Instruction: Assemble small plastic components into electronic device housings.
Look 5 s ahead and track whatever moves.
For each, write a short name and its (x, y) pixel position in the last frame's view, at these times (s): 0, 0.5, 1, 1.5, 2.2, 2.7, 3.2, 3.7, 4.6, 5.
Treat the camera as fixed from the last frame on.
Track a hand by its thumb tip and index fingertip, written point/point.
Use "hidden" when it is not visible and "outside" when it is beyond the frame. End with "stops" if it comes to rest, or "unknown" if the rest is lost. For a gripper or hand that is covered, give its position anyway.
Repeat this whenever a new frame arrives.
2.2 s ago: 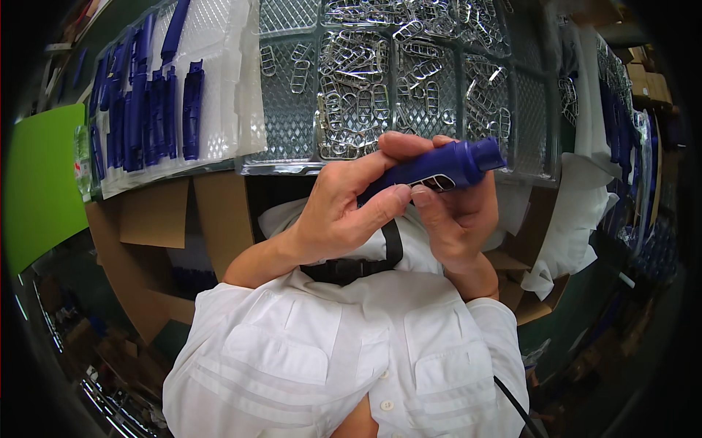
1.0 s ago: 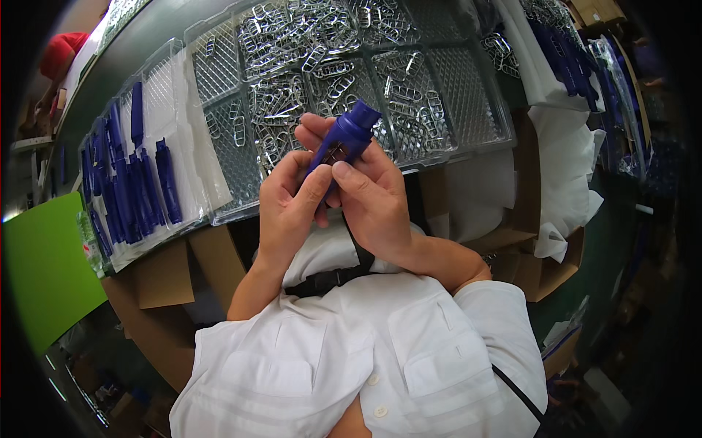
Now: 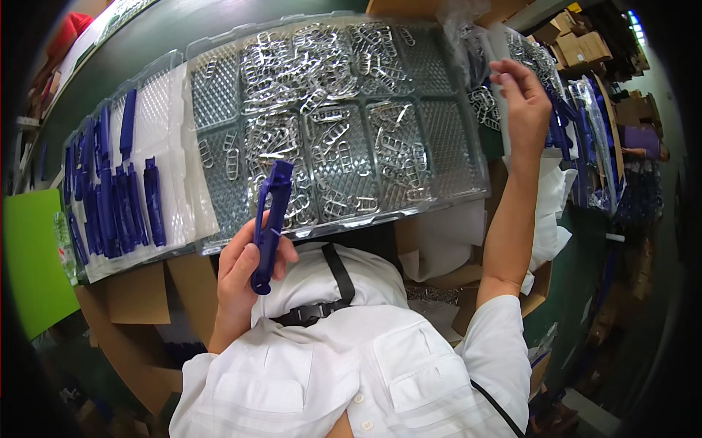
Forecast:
blue plastic housing: (271, 227) (272, 231) (279, 228) (279, 228) (339, 228) (336, 227) (330, 234) (329, 231) (341, 225) (332, 250)
chrome oval button frame: hidden hidden hidden (406, 136) (341, 222) (333, 225) (332, 229) (328, 233) (339, 226) (350, 245)
left hand: (249, 245)/(273, 209) (244, 244)/(276, 212) (249, 237)/(281, 210) (253, 238)/(284, 212) (322, 251)/(339, 213) (322, 247)/(337, 215) (317, 251)/(336, 225) (314, 252)/(329, 221) (326, 242)/(333, 233) (307, 282)/(300, 243)
right hand: (505, 78)/(502, 64) (393, 137)/(385, 126) (402, 154)/(391, 137) (414, 131)/(411, 122) (362, 212)/(357, 197) (355, 208)/(354, 204) (349, 212)/(351, 209) (345, 207)/(355, 185) (353, 212)/(356, 188) (382, 218)/(366, 201)

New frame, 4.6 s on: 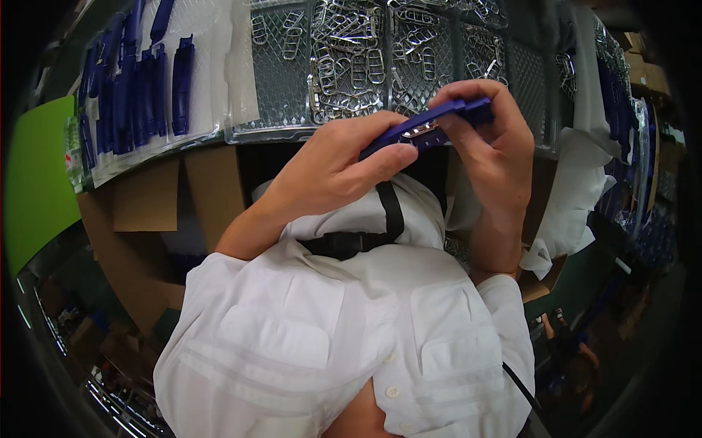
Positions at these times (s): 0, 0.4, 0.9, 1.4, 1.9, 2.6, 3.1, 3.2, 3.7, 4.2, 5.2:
blue plastic housing: (422, 129) (412, 153) (411, 141) (419, 132) (422, 122) (420, 125) (420, 127) (419, 128) (420, 125) (414, 119) (413, 117)
chrome oval button frame: (419, 130) (437, 152) (435, 136) (440, 134) (430, 118) (416, 134) (425, 125) (425, 125) (424, 135) (416, 131) (415, 117)
left hand: (400, 146)/(405, 140) (367, 190)/(381, 133) (365, 177)/(370, 119) (388, 178)/(391, 126) (394, 173)/(413, 157) (402, 149)/(402, 166) (390, 159)/(415, 158) (390, 159)/(416, 159) (400, 157)/(394, 166) (395, 148)/(391, 165) (384, 121)/(400, 161)
right hand: (441, 117)/(452, 90) (471, 134)/(470, 103) (467, 131)/(474, 81) (463, 125)/(460, 66) (449, 101)/(441, 54) (433, 126)/(436, 60) (452, 101)/(435, 59) (450, 99)/(433, 59) (424, 131)/(431, 66) (414, 122)/(422, 77) (443, 96)/(423, 63)

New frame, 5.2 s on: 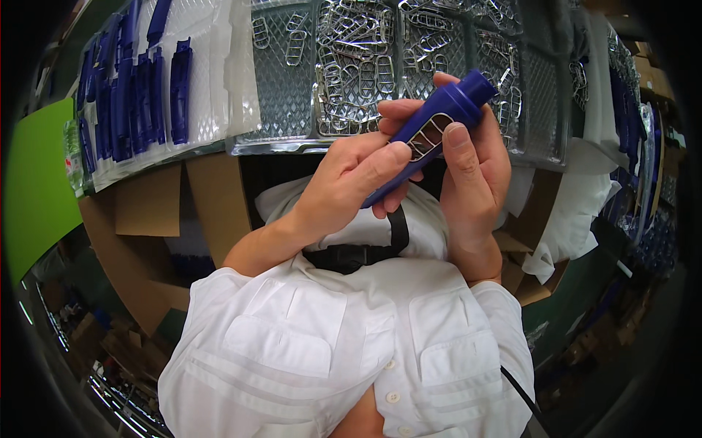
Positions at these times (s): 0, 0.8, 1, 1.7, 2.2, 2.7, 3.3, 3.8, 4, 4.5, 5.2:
blue plastic housing: (427, 137) (415, 145) (415, 141) (506, 142) (645, 133) hidden hidden hidden hidden hidden hidden
chrome oval button frame: (429, 137) (429, 134) (424, 137) (507, 149) hidden hidden hidden hidden hidden hidden hidden
blue plastic housing: hidden hidden hidden hidden hidden hidden hidden hidden hidden (176, 260) (414, 149)
chrome oval button frame: hidden hidden hidden hidden hidden hidden (447, 9) (453, 46) (456, 50) (403, 74) (440, 152)
left hand: (397, 141)/(410, 179) (365, 132)/(414, 175) (376, 138)/(412, 173) (461, 176)/(468, 149) (224, 148)/(240, 135) (159, 293)/(157, 277) (182, 260)/(171, 263) (213, 278)/(205, 275) (212, 271)/(205, 269) (157, 277)/(154, 254) (366, 133)/(417, 144)
right hand: (463, 119)/(440, 78) (464, 110)/(429, 77) (457, 116)/(428, 79) (504, 164)/(502, 124) (644, 138)/(650, 138) (445, 40)/(431, 22) (470, 31)/(453, 9) (471, 53)/(468, 34) (467, 50)/(465, 42) (420, 82)/(416, 69) (464, 153)/(475, 135)

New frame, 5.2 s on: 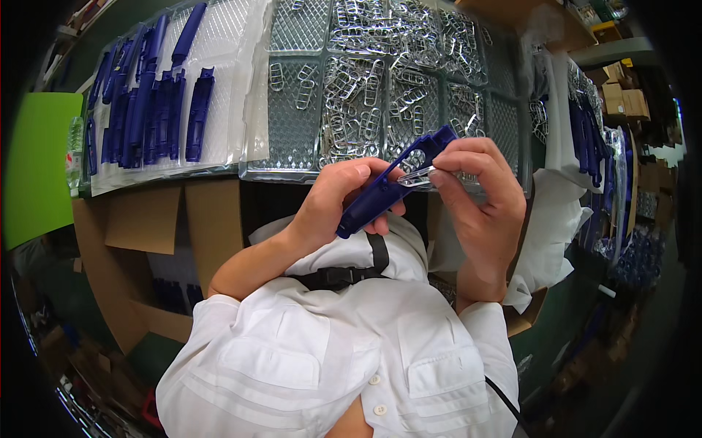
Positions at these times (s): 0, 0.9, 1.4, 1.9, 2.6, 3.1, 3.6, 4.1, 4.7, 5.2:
blue plastic housing: (395, 182) (402, 172) (400, 159) (411, 191) (331, 20) outside outside outside outside hidden
chrome oval button frame: (417, 175) (390, 177) (392, 169) (434, 181) outside hidden hidden hidden hidden hidden
blue plastic housing: hidden hidden hidden hidden hidden hidden hidden hidden (141, 301) (347, 188)
chrome oval button frame: hidden hidden hidden hidden hidden hidden hidden (387, 75) (396, 83) (399, 150)
left hand: (361, 163)/(398, 175) (376, 193)/(391, 179) (384, 176)/(387, 185) (366, 216)/(378, 172) (305, 54)/(300, 14) (95, 140)/(89, 115) (158, 313)/(158, 311) (184, 303)/(177, 298) (139, 311)/(138, 304) (311, 169)/(354, 168)
right hand: (435, 176)/(442, 161) (414, 153)/(446, 118) (404, 159)/(416, 141) (441, 175)/(473, 164) (462, 154)/(491, 122) (443, 125)/(442, 120) (394, 83)/(392, 71) (395, 75)/(391, 59) (407, 80)/(411, 84) (420, 153)/(424, 132)

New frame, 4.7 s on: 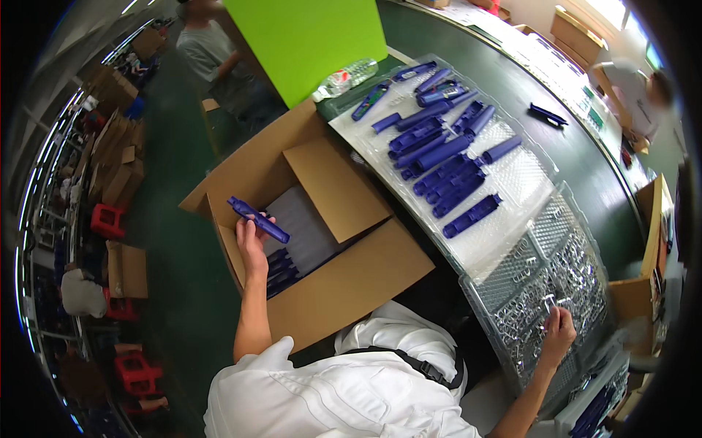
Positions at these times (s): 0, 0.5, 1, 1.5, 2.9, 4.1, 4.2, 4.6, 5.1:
blue plastic housing: (259, 220) (487, 336) (492, 356) (501, 350) (502, 356) (505, 365) (506, 364) (511, 364) (547, 286)
chrome oval button frame: (550, 303) (540, 344) (517, 354) (511, 349) (525, 364) (523, 369) (523, 368) (533, 364) (576, 292)
left hand: (249, 222)/(253, 216) (499, 315)/(507, 332) (504, 342)/(508, 352) (493, 353)/(503, 351) (492, 355)/(520, 338) (512, 362)/(509, 357) (514, 361)/(509, 357) (515, 365)/(515, 361) (560, 295)/(560, 285)
right hand: (556, 307)/(554, 310) (545, 352)/(555, 345) (530, 357)/(535, 356) (528, 349)/(548, 343) (531, 363)/(550, 356) (535, 369)/(549, 364) (535, 367)/(551, 362) (540, 359)/(558, 348) (549, 358)/(572, 349)

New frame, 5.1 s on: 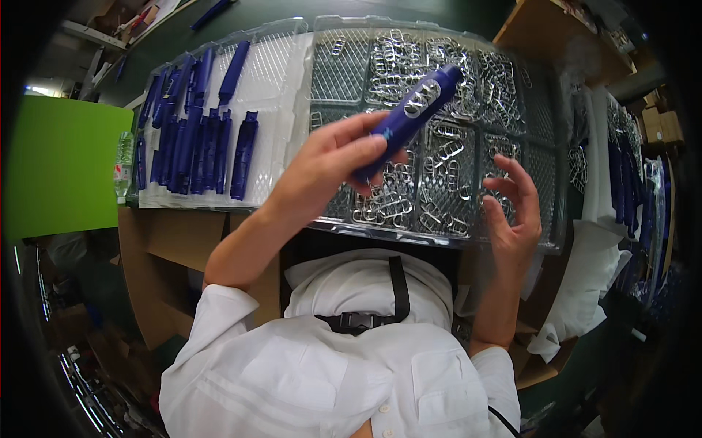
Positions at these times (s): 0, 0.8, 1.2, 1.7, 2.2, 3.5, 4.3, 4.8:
blue plastic housing: (406, 120) (272, 52) (223, 37) hidden hidden hidden hidden hidden
blue plastic housing: hidden hidden hidden hidden hidden (397, 258) (399, 254) (404, 239)
chrome oval button frame: hidden hidden hidden (485, 163) (440, 182) (401, 251) (399, 251) (402, 242)
left hand: (385, 132)/(396, 113) (172, 310)/(170, 294) (195, 334)/(186, 337) (236, 317)/(227, 311) (231, 314)/(222, 306) (380, 261)/(413, 251) (385, 265)/(412, 247) (397, 252)/(406, 252)
right hand: (485, 198)/(508, 162) (424, 183)/(411, 162) (438, 146)/(426, 133) (494, 162)/(491, 151) (451, 178)/(447, 165) (421, 237)/(424, 233) (415, 239)/(421, 242) (417, 232)/(423, 211)

